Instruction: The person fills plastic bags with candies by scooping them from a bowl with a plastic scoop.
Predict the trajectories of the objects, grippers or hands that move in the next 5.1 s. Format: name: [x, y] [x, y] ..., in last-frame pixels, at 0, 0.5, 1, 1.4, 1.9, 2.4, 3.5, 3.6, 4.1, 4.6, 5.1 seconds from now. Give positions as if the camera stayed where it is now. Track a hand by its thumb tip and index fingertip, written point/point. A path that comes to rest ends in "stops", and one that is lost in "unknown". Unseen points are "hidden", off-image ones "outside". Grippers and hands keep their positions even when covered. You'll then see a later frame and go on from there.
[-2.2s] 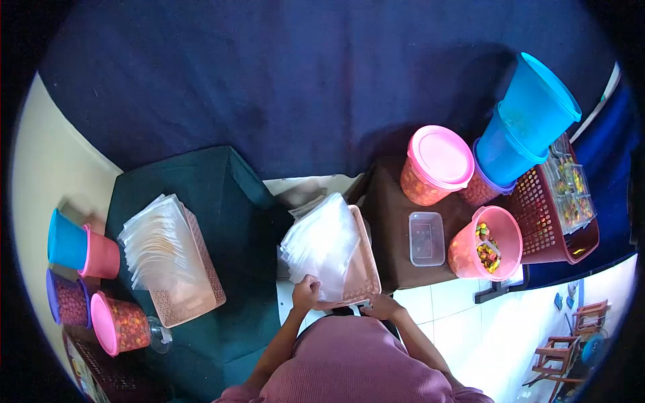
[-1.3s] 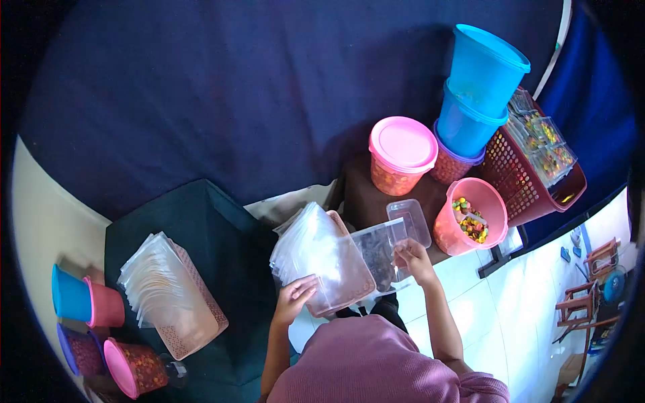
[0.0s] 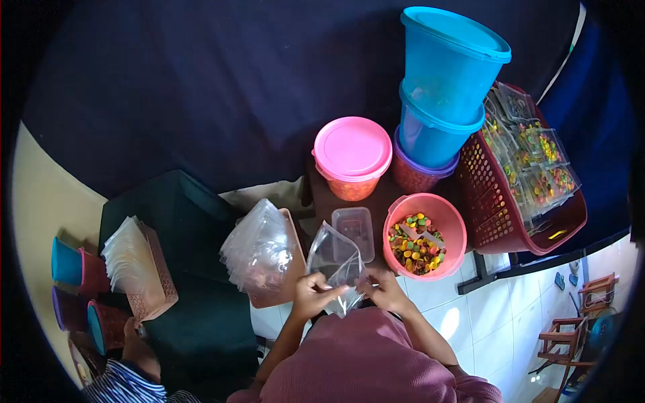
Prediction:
clear plastic zip bag: [336, 264] [360, 276] [362, 287] [342, 303] [349, 314] [375, 283] [371, 255] [368, 253] [363, 255] [381, 259] [383, 253]
translucent plastic scoop: [423, 237] [423, 237] [423, 237] [423, 237] [423, 237] [418, 233] [414, 222] [413, 224] [415, 229] [422, 238] [423, 252]
left hand: [343, 289]/[323, 295] [391, 321]/[369, 259] [387, 336]/[381, 269] [361, 345]/[352, 288] [354, 340]/[342, 299] [387, 306]/[363, 271] [380, 283]/[363, 244] [375, 282]/[358, 243] [373, 285]/[353, 247] [396, 284]/[370, 251] [395, 281]/[372, 243]
right hand: [358, 285]/[361, 284] [387, 285]/[385, 277] [369, 306]/[386, 273] [346, 323]/[370, 288] [373, 310]/[374, 300] [431, 238]/[431, 230] [413, 231]/[414, 213] [413, 231]/[417, 213] [407, 237]/[414, 225] [428, 246]/[423, 240] [434, 259]/[424, 260]

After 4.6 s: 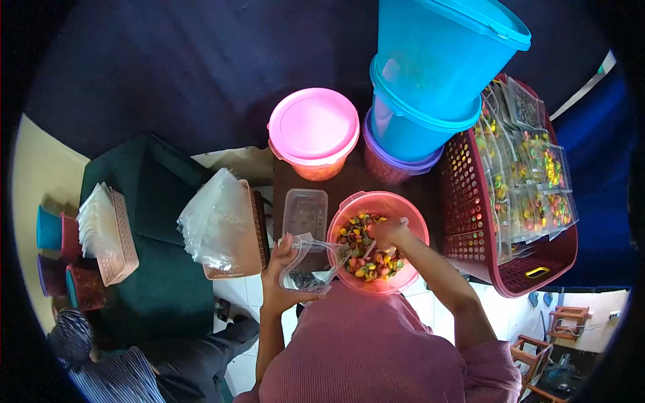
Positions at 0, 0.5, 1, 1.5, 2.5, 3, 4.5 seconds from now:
clear plastic zip bag: [309, 265] [312, 259] [302, 246] [306, 248] [302, 270] [298, 262] [306, 266]
translucent plastic scoop: [381, 238] [376, 255] [377, 241] [331, 248] [361, 220] [365, 225] [378, 236]
left hand: [324, 296]/[298, 255] [323, 292]/[300, 247] [321, 285]/[303, 237] [334, 286]/[313, 238] [318, 303]/[291, 257] [308, 295]/[287, 249] [317, 298]/[301, 252]
right hand: [384, 250]/[381, 240] [386, 268]/[375, 265] [393, 247]/[376, 235] [348, 266]/[350, 253] [368, 226]/[369, 217] [362, 225]/[369, 220] [374, 204]/[371, 206]

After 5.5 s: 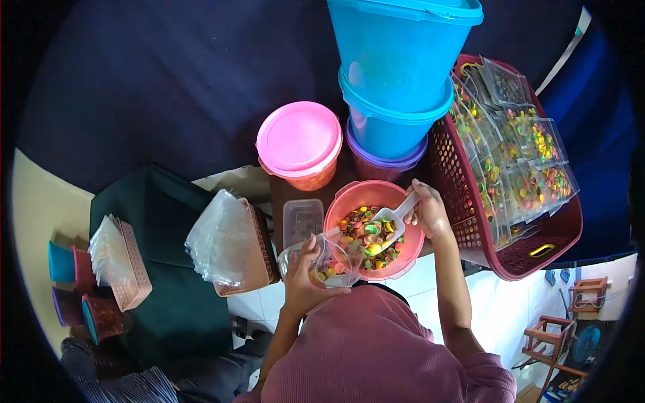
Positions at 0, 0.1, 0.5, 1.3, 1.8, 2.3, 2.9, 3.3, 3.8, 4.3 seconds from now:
clear plastic zip bag: [322, 264] [324, 263] [326, 260] [318, 264] [313, 265] [315, 273] [302, 260] [307, 252] [314, 260] [336, 254]
translucent plastic scoop: [390, 222] [387, 224] [342, 261] [358, 207] [359, 223] [367, 238] [384, 221] [350, 229] [378, 218] [367, 222]
right hand: [417, 180]/[408, 194] [413, 179]/[405, 194] [356, 239]/[354, 238] [362, 199]/[364, 202] [359, 204]/[360, 208] [363, 204]/[366, 213] [409, 177]/[402, 190] [376, 180]/[373, 194] [423, 178]/[409, 190] [385, 221]/[370, 222]

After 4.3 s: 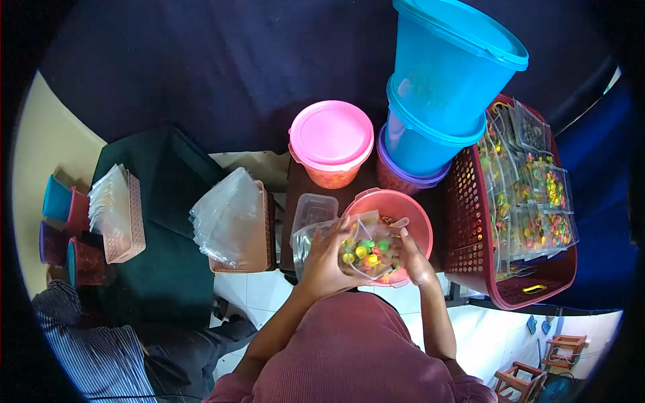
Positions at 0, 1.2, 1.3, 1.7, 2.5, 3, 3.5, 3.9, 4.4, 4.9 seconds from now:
clear plastic zip bag: [351, 250] [363, 239] [361, 239] [328, 254] [326, 242] [324, 224] [306, 238] [325, 237] [317, 232] [354, 248]
left hand: [369, 283]/[351, 230] [305, 242]/[310, 239] [313, 242]/[318, 241] [301, 262]/[321, 251] [292, 248]/[316, 237] [289, 246]/[309, 232] [289, 256]/[290, 243] [309, 251]/[310, 239] [297, 249]/[308, 234] [331, 265]/[339, 246]
right hand: [403, 228]/[386, 228] [398, 244]/[402, 224] [397, 245]/[401, 223] [369, 266]/[359, 229] [325, 260]/[350, 189] [371, 225]/[367, 219] [411, 214]/[408, 208] [423, 220]/[422, 216] [420, 221]/[418, 217] [413, 213]/[409, 227]

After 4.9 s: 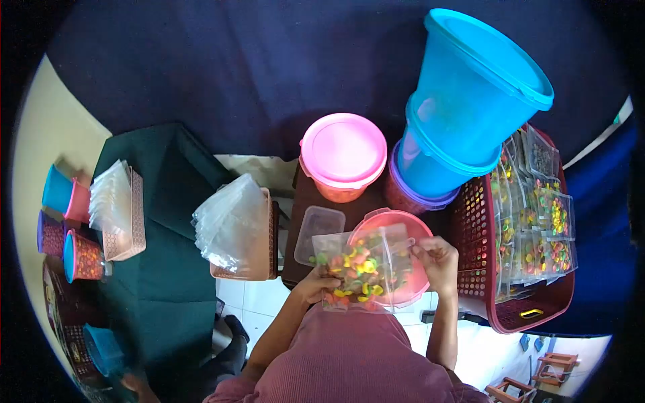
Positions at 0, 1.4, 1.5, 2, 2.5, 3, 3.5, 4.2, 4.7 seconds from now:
clear plastic zip bag: [361, 268] [251, 225] [260, 222] [317, 249] [324, 270] [275, 289] [260, 312] [261, 327] [287, 316]
left hand: [337, 284]/[346, 264] [214, 230]/[236, 228] [228, 230]/[243, 223] [285, 258]/[290, 245] [298, 286]/[298, 266] [260, 316]/[259, 285] [249, 328]/[249, 303] [252, 340]/[255, 320] [274, 333]/[274, 307]
right hand: [424, 239]/[418, 253] [310, 249]/[310, 241] [348, 248]/[352, 242] [398, 248]/[396, 252] [386, 283]/[384, 272] [333, 319]/[331, 312] [300, 345]/[301, 338] [300, 351]/[300, 345] [324, 337]/[322, 331]

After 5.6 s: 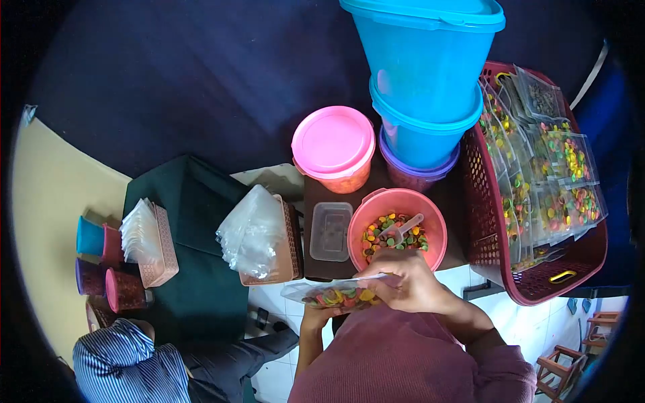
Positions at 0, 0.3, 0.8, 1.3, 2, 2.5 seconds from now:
clear plastic zip bag: [338, 292] [330, 276] [324, 268] [339, 268] [344, 275] [335, 269]
left hand: [341, 314]/[336, 285] [329, 301]/[326, 275] [319, 288]/[314, 263] [335, 288]/[329, 265] [342, 298]/[332, 278] [331, 293]/[321, 268]
right hand: [366, 287]/[362, 279] [368, 273]/[358, 258] [364, 264]/[355, 253] [372, 264]/[368, 251] [382, 265]/[376, 258] [375, 272]/[375, 264]

